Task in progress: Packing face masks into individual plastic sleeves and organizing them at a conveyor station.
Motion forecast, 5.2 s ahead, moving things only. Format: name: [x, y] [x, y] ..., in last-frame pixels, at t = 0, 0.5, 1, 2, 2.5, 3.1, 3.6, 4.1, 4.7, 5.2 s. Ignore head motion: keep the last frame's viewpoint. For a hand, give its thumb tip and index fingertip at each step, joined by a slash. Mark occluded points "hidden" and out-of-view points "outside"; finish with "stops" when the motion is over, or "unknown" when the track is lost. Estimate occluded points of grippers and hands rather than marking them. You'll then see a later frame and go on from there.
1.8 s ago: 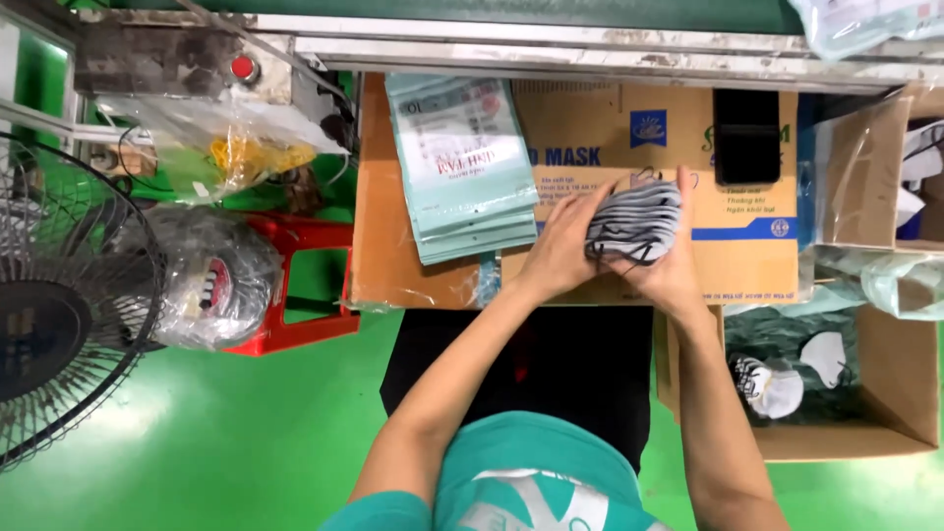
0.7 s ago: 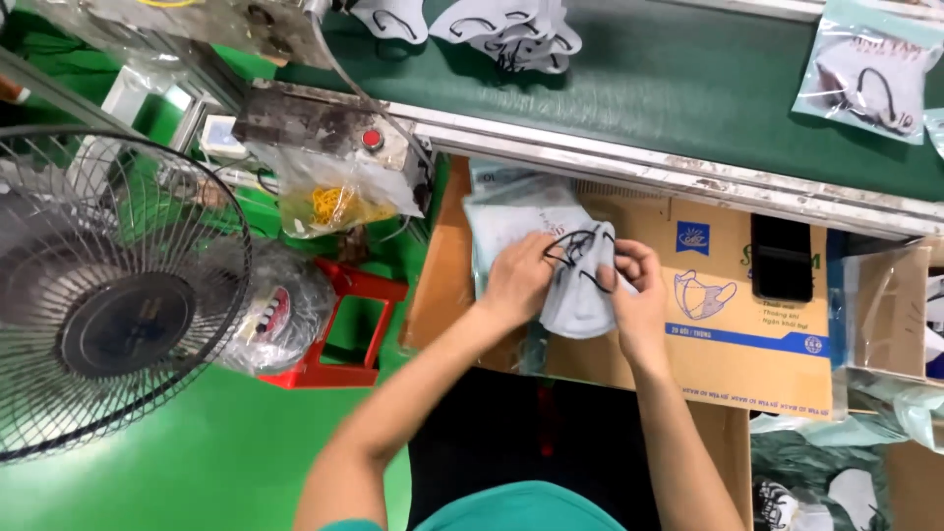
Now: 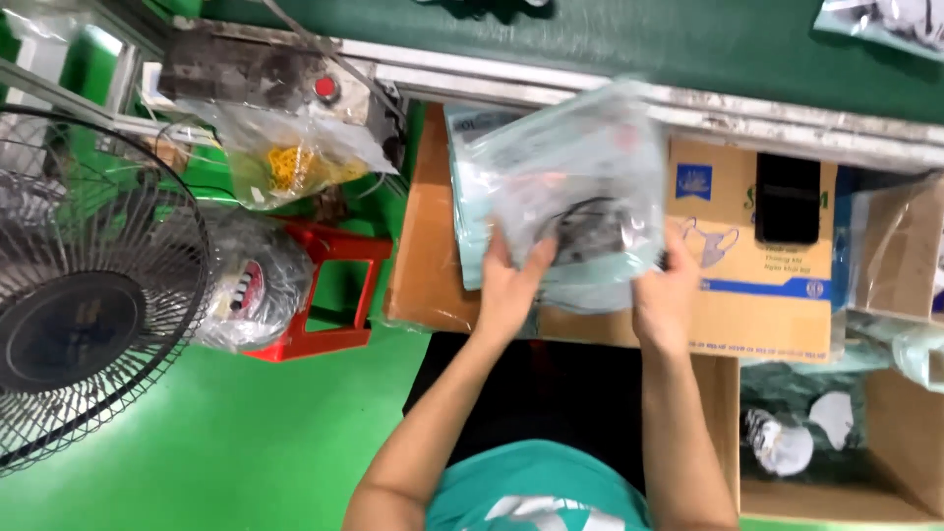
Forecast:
stack of grey face masks: [590, 248] [604, 199] [596, 297] [570, 312] [612, 297] [665, 278] hidden hidden hidden hidden
mint green plastic sleeve: [568, 184] [583, 178] [591, 276] [581, 297] [664, 303] [665, 252] outside hidden hidden hidden
stack of grey face masks: hidden hidden outside outside outside outside outside outside outside [681, 244]
left hand: [561, 243]/[545, 227] [601, 269]/[598, 250] [617, 284]/[629, 247] [490, 268]/[493, 262] unknown
right hand: [626, 240]/[635, 220] [623, 256]/[618, 248] [614, 313]/[630, 303] [662, 281]/[664, 276] [625, 299]/[628, 285] [713, 291]/[720, 265] [654, 270]/[668, 252] [668, 218]/[671, 204] outside [700, 283]/[801, 200]

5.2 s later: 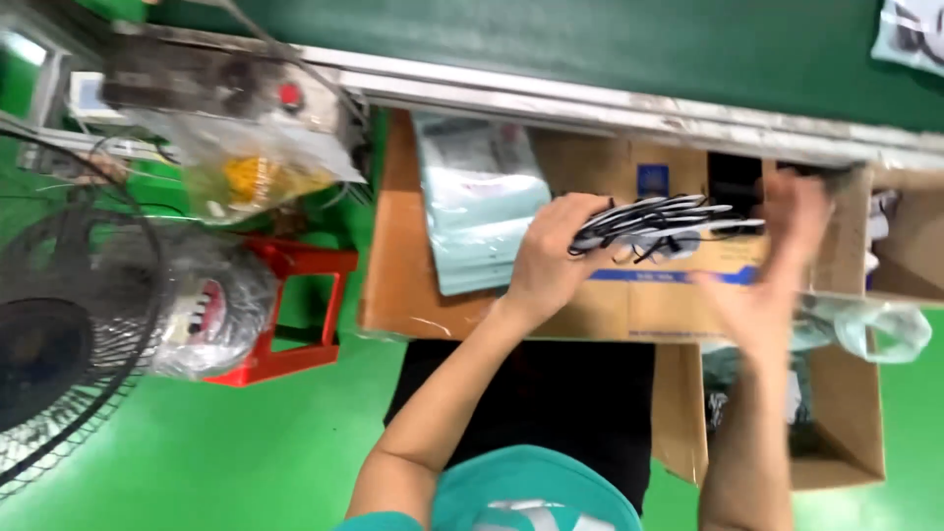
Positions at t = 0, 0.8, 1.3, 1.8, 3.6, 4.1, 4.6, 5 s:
stack of grey face masks: [656, 224] [693, 250] [686, 258] [664, 247] [633, 218] [618, 253] [604, 288] [592, 316]
mint green plastic sleeve: [481, 184] [481, 184] [481, 184] [481, 184] [592, 185] [542, 233] [653, 244] [595, 302]
left hand: [619, 249]/[610, 195] [644, 297]/[650, 209] [663, 297]/[646, 202] [587, 262]/[598, 229] [610, 246]/[600, 222] [626, 289]/[620, 248] [589, 271]/[581, 254] [555, 276]/[549, 265]
right hand: [676, 267]/[764, 182] [649, 298]/[742, 213] [640, 296]/[734, 219] [682, 253]/[679, 246] [636, 268]/[625, 233] unknown

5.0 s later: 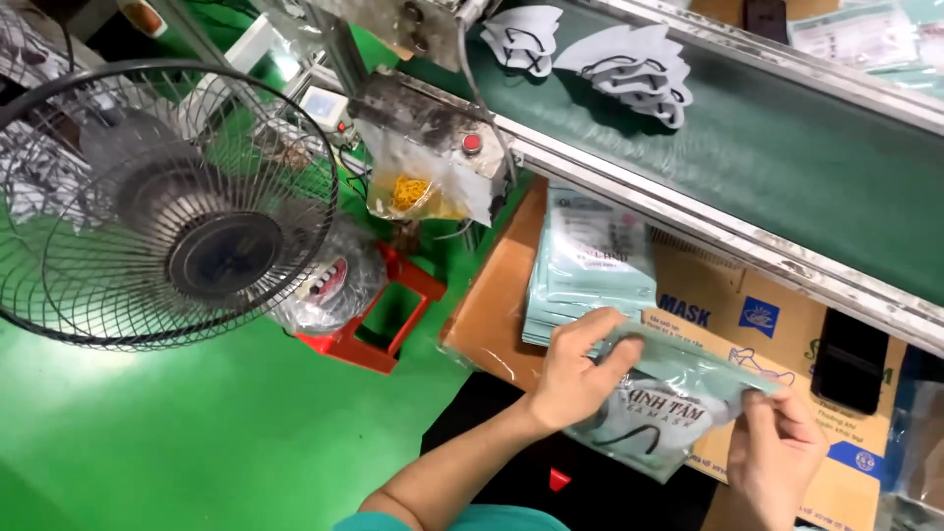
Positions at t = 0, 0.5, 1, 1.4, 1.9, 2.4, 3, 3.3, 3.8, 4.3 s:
stack of grey face masks: [652, 413] [666, 433] [660, 426] [734, 315] [825, 178] stops
mint green plastic sleeve: [661, 398] [677, 415] [668, 410] outside [907, 214] stops
left hand: [640, 347]/[637, 337] [667, 370]/[670, 357] [689, 393]/[695, 384] [655, 348]/[665, 328] [606, 335]/[613, 310] [703, 402]/[716, 388] [928, 322]/outside [928, 316]/outside [918, 318]/[938, 294] [915, 312]/[935, 290]
right hand: [751, 394]/[753, 385] [771, 392]/[771, 393] [705, 404]/[707, 404] outside [631, 123]/[607, 70] outside outside outside outside outside

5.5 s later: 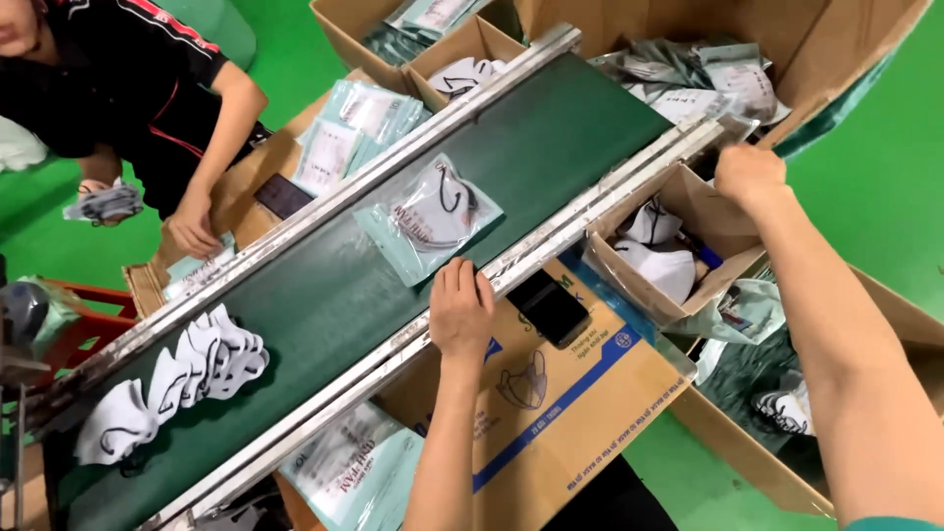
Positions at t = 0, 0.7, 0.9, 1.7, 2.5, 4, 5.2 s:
stack of grey face masks: [207, 361] [207, 361] [207, 361] [267, 419] [531, 400] [477, 413] [482, 490]
mint green plastic sleeve: [347, 460] [347, 460] [347, 460] [347, 460] [347, 460] [386, 437] [458, 495]
left hand: [478, 273]/[468, 261] [475, 278]/[464, 265] [455, 324]/[443, 311] outside [512, 462]/[419, 419] [396, 517]/[381, 516] outside
right hand: [729, 165]/[736, 149] [669, 168]/[664, 170] [454, 315]/[417, 308] [276, 435]/[245, 438] [494, 458]/[488, 359] [425, 458]/[431, 442] [439, 526]/[421, 519]

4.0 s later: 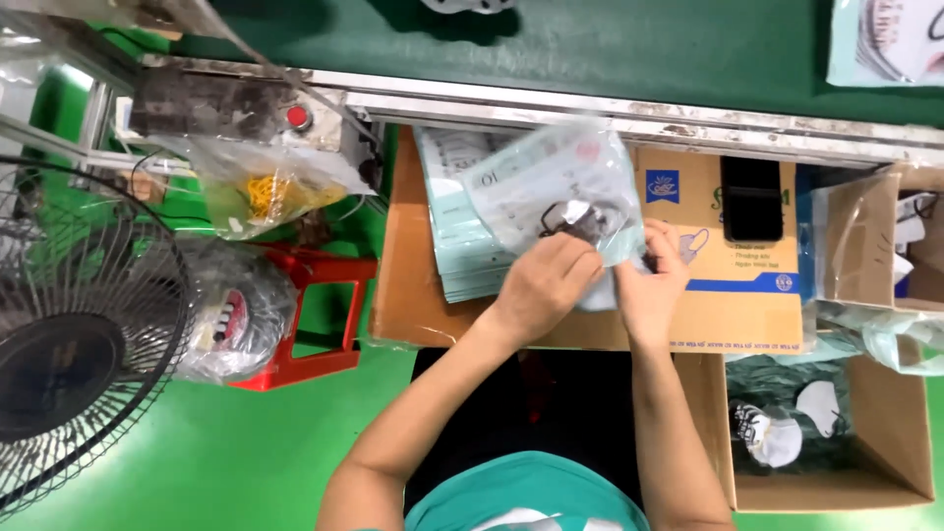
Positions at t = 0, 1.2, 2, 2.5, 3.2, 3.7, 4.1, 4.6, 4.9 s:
stack of grey face masks: [593, 248] [581, 304] [601, 320] [866, 66] [906, 32] stops
mint green plastic sleeve: [558, 199] [590, 292] [608, 301] [856, 54] [890, 22] stops
stack of grey face masks: [469, 6] [469, 6] [469, 6] [469, 6] outside [676, 258] [679, 280] [674, 287] [659, 289]
left hand: [585, 264]/[583, 254] [611, 290]/[617, 259] [591, 287]/[590, 272] [503, 242]/[484, 200] [486, 197]/[454, 141] [649, 290]/[638, 219] [643, 298]/[641, 241] [651, 321]/[635, 232] [643, 321]/[629, 232]
right hand: [610, 243]/[626, 235] [633, 300]/[643, 283] [660, 278]/[663, 280] [699, 82]/[736, 12] [503, 35]/[481, 13] [661, 280]/[721, 204] [650, 306]/[721, 234] [642, 308]/[728, 225] [636, 311]/[711, 234]

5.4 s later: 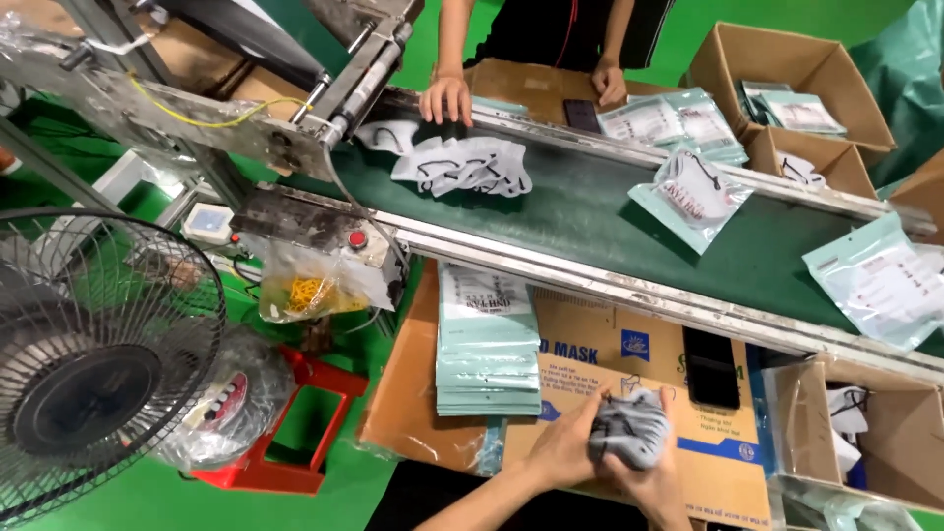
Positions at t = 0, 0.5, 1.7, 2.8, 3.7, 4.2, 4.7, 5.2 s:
stack of grey face masks: [630, 428] [632, 427] [545, 354] [587, 396] [603, 367] [619, 420] [645, 504] [615, 513]
mint green plastic sleeve: [487, 310] [487, 310] [492, 337] [565, 340] [598, 363] [606, 467] [655, 480] [625, 491]
left hand: [612, 459]/[599, 378] [611, 452]/[595, 376] [506, 353]/[516, 337] [584, 408]/[578, 397] [593, 435]/[590, 409] [625, 480]/[628, 446] [597, 467]/[603, 443] [591, 461]/[587, 450]
right hand: [609, 457]/[668, 396] [647, 434]/[656, 406] [571, 346]/[557, 341] [606, 393]/[617, 382] [610, 419]/[607, 410] [641, 480]/[640, 454] [710, 468]/[713, 454] [662, 467]/[663, 465]

